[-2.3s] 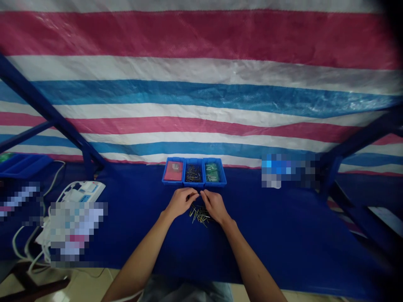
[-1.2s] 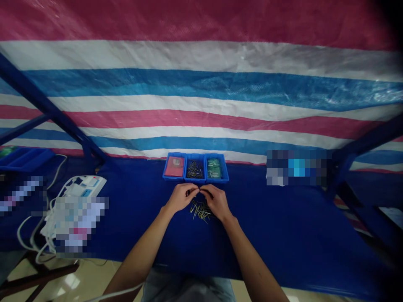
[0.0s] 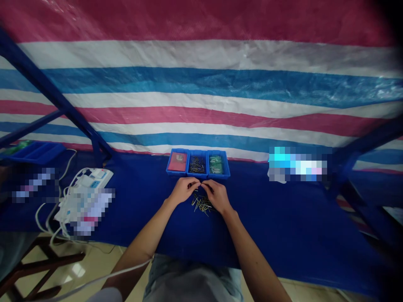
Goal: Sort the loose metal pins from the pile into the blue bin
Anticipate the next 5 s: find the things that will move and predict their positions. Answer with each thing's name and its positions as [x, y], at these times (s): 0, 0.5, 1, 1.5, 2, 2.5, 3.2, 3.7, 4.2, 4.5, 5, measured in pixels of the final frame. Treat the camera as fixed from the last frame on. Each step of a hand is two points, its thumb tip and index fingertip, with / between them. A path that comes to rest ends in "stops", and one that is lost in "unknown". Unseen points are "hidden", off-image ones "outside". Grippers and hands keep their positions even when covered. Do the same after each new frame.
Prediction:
right hand: [203, 185]/[200, 185] [203, 185]/[200, 185] [204, 185]/[200, 184] [204, 184]/[201, 186] [203, 185]/[199, 184] [203, 184]/[205, 192] [204, 183]/[204, 191] [205, 184]/[201, 186] stops

